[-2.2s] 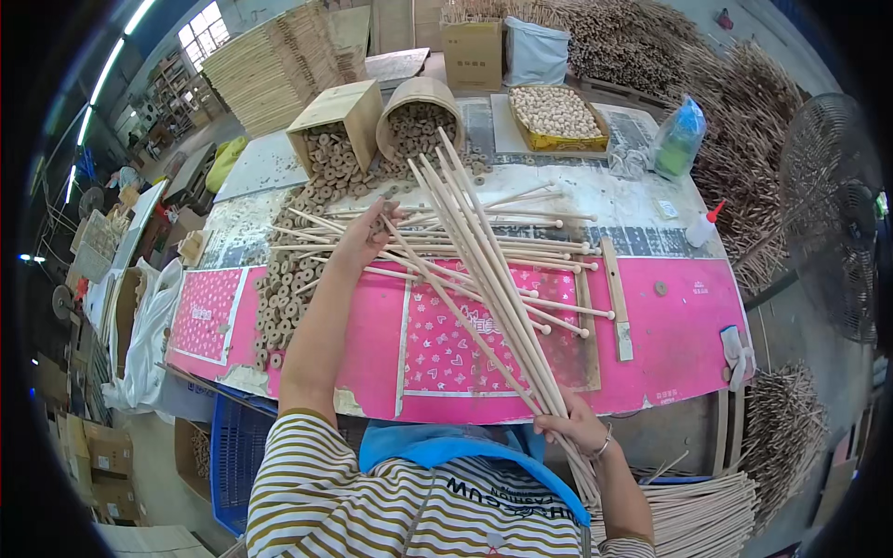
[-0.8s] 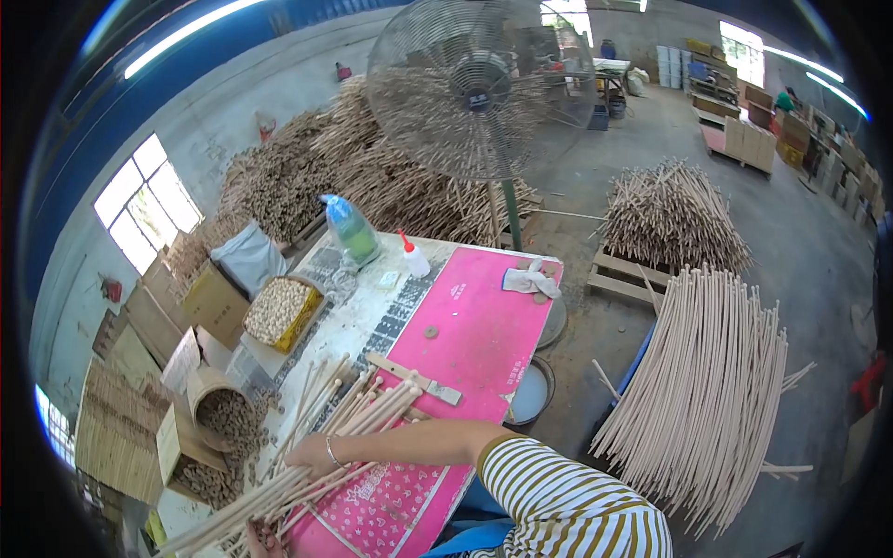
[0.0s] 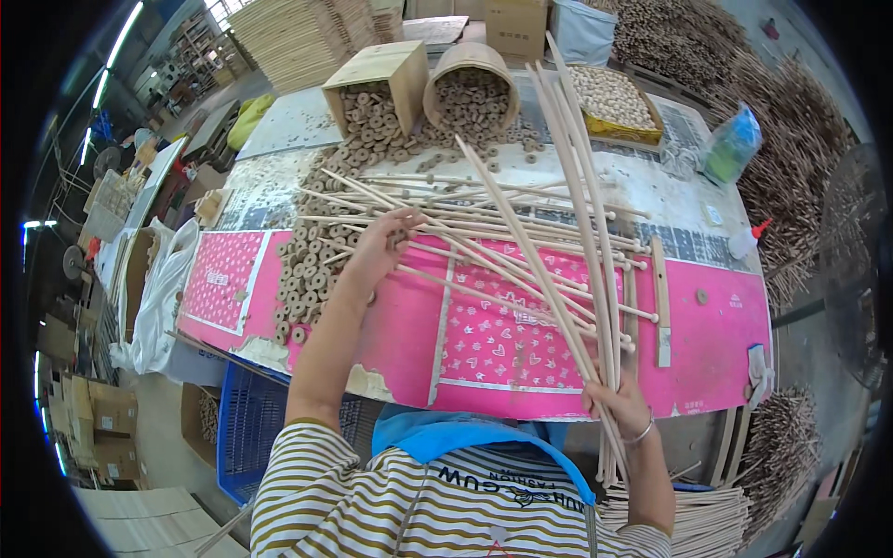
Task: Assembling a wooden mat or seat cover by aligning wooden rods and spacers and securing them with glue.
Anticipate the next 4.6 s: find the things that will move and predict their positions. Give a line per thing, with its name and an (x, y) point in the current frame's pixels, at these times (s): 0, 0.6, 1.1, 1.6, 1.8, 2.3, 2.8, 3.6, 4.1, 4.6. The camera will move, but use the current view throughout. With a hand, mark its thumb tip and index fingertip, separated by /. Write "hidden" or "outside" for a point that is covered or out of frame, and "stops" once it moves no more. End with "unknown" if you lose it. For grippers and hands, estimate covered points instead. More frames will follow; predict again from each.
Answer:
bundle of wooden rods: (586, 265) (515, 285) (499, 263) (496, 225) (529, 221) (491, 247) (469, 274) (507, 222) (629, 210) (594, 236)
left hand: (400, 218)/(412, 212) (401, 188)/(421, 194) (396, 202)/(407, 212) (389, 230)/(407, 246) (350, 207)/(380, 210) (352, 183)/(386, 182) (339, 188)/(354, 178) (422, 261)/(431, 275) (490, 184)/(499, 151) (486, 174)/(488, 158)
right hand: (587, 385)/(584, 368) (561, 417)/(557, 400) (548, 387)/(545, 376) (535, 312)/(535, 299) (558, 314)/(561, 290) (551, 387)/(548, 372) (520, 381)/(514, 362) (575, 253)/(568, 233) (609, 349)/(612, 337) (593, 361)/(597, 346)

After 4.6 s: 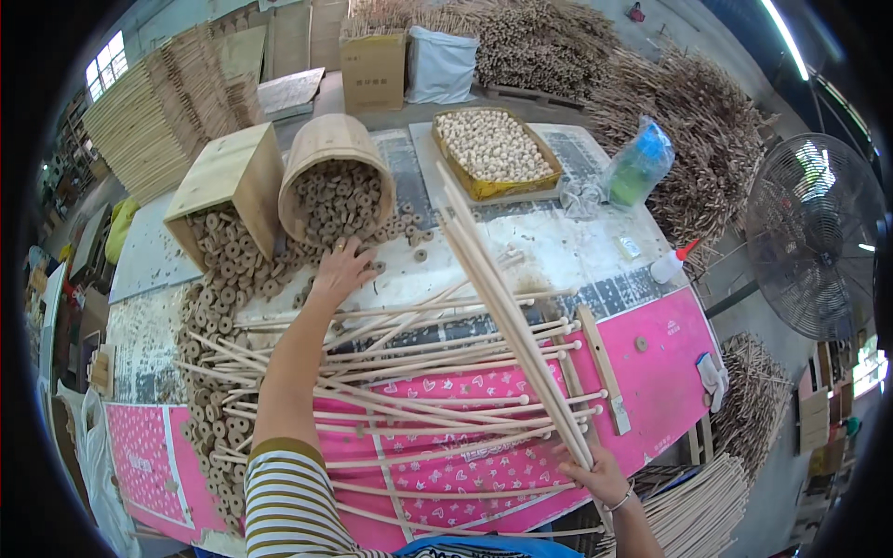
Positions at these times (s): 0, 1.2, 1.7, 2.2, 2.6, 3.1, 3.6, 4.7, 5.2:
bundle of wooden rods: (519, 335) (507, 373) (522, 364) (468, 387) (456, 400) (336, 359) (324, 379) (321, 409) (308, 408)
handful of small ring spacers: (345, 255) (346, 253) (345, 263) (310, 327) (301, 352) (295, 394) (222, 428) (222, 445) (222, 442)
left hand: (373, 276)/(371, 256) (356, 268)/(356, 250) (341, 239)/(351, 241) (309, 294)/(319, 299) (305, 319)/(318, 324) (298, 370)/(311, 374) (194, 403)/(205, 390) (191, 418)/(209, 405) (194, 420)/(208, 408)
right hand: (558, 468)/(555, 449) (542, 470)/(538, 449) (558, 464)/(555, 445) (540, 488)/(535, 475) (545, 493)/(537, 477) (462, 418)/(452, 404) (445, 426)/(440, 420) (465, 462)/(456, 454) (458, 457)/(454, 448)

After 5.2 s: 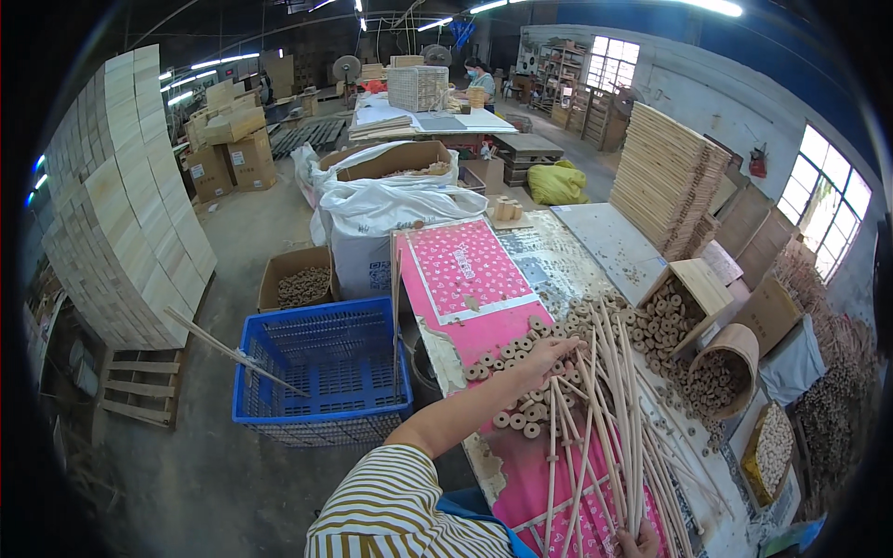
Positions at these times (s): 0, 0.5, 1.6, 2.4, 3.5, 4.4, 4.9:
bundle of wooden rods: (622, 425) (620, 428) (623, 444) (624, 451) (659, 467) (626, 482) (631, 483)
handful of small ring spacers: (561, 363) (557, 366) (568, 361) (575, 380) (595, 387) (602, 383) (609, 387)
left hand: (576, 338)/(584, 348) (570, 335)/(583, 342) (583, 362)/(591, 346) (595, 355)/(599, 369) (610, 369)/(616, 372) (614, 361)/(624, 365) (625, 373)/(631, 368)
right hand: (620, 531)/(622, 527) (616, 532)/(620, 524) (609, 555)/(611, 549) (604, 557)/(607, 552) (648, 544)/(649, 542) outside outside

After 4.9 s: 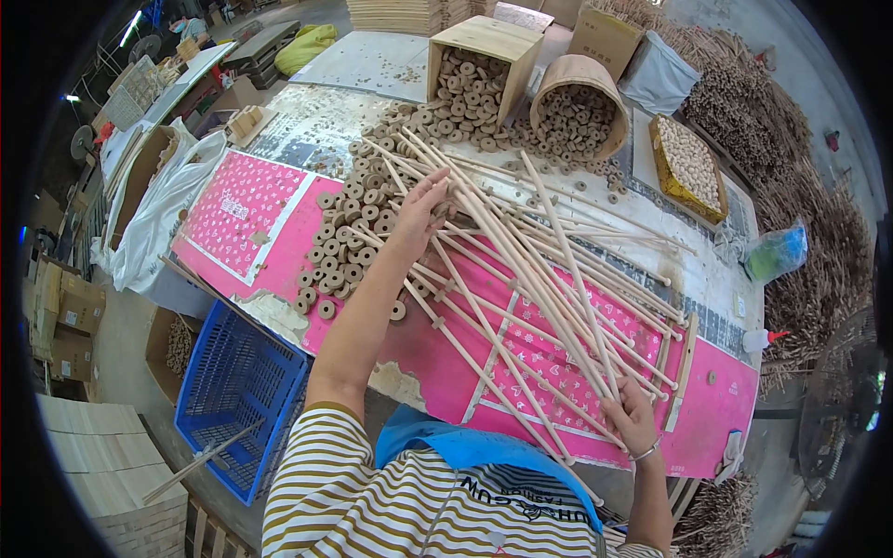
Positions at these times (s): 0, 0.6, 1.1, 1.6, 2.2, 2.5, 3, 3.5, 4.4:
bundle of wooden rods: (547, 286) (540, 278) (558, 246) (544, 305) (545, 271) (557, 295) (530, 323) (513, 302) (537, 293)
handful of small ring spacers: (441, 206) (431, 204) (383, 219) (404, 227) (510, 292) (438, 249) (434, 244) hidden hidden
left hand: (445, 181)/(453, 169) (435, 175)/(460, 182) (381, 200)/(397, 200) (397, 198)/(416, 199) (527, 270)/(533, 277) (432, 225)/(449, 218) (438, 214)/(457, 206) (465, 235)/(456, 213) (323, 272)/(311, 262)
right hand: (602, 398)/(605, 391) (593, 372)/(594, 364) (612, 329)/(613, 317) (589, 395)/(585, 388) (588, 348)/(585, 339) (611, 371)/(609, 353) (596, 392)/(591, 373) (576, 381)/(569, 364) (553, 377)/(551, 360)

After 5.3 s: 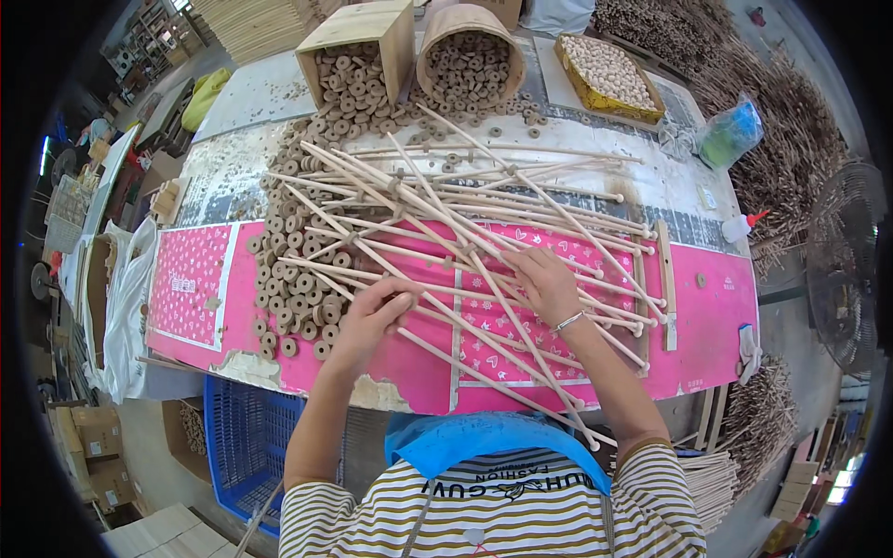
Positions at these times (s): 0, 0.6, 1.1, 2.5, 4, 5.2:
bundle of wooden rods: (481, 258) (495, 255) (476, 249) (462, 224) (457, 228) (461, 196)
bunch of ball-tipped rods with spacers: (495, 206) (495, 206) (495, 206) (468, 189) (469, 190) (477, 174)
pile of large wooden rings: (296, 286) (296, 286) (296, 286) (287, 289) (269, 276) (269, 276)
left hand: (410, 296)/(422, 290) (461, 106)/(466, 91) (537, 183)/(526, 176) (356, 293)/(353, 279) (372, 296)/(366, 293) (361, 249)/(374, 228)
right hand: (518, 275)/(509, 255) (493, 339)/(525, 267) (543, 309)/(536, 261) (544, 255)/(550, 219) (537, 267)/(543, 225) (524, 243)/(514, 184)

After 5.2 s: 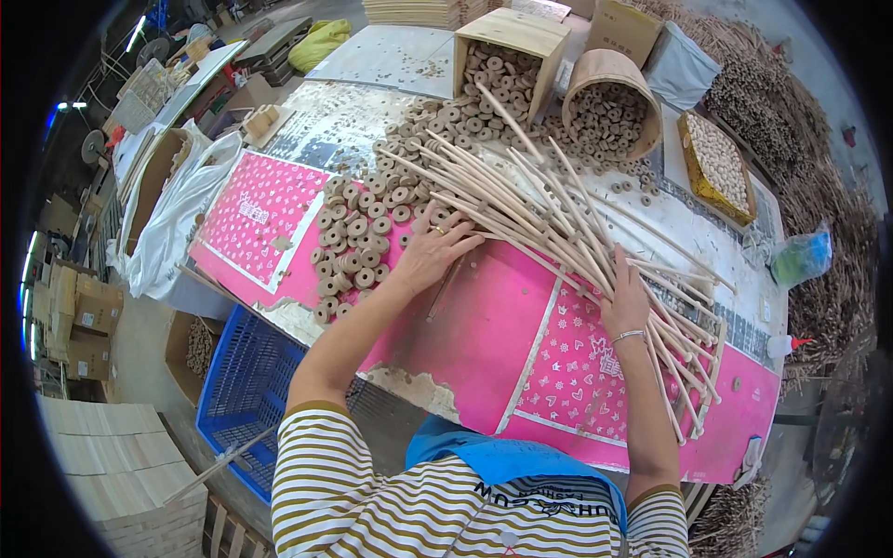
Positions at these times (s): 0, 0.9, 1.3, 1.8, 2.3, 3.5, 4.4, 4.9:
bundle of wooden rods: (572, 237) (586, 281) (570, 333) (570, 351) (562, 351) (551, 347) (537, 343) (537, 343)
bunch of ball-tipped rods with spacers: (593, 223) (619, 258) (630, 269) (597, 266) (597, 272) (615, 187) (593, 181) (586, 176)
pile of large wooden rings: (359, 237) (362, 211) (410, 173) stops
left hand: (459, 250)/(478, 235) (391, 205)/(395, 195) (568, 250)/(607, 213) (566, 242)/(593, 190) (546, 263)/(598, 237) (592, 178)/(616, 176) (535, 177)/(573, 161) (552, 248)/(579, 236)
right hand: (607, 300)/(620, 244) (594, 286)/(590, 246) (543, 339)/(533, 308) (526, 364)/(529, 326) (544, 358)/(564, 330) (549, 364)/(564, 339) stops

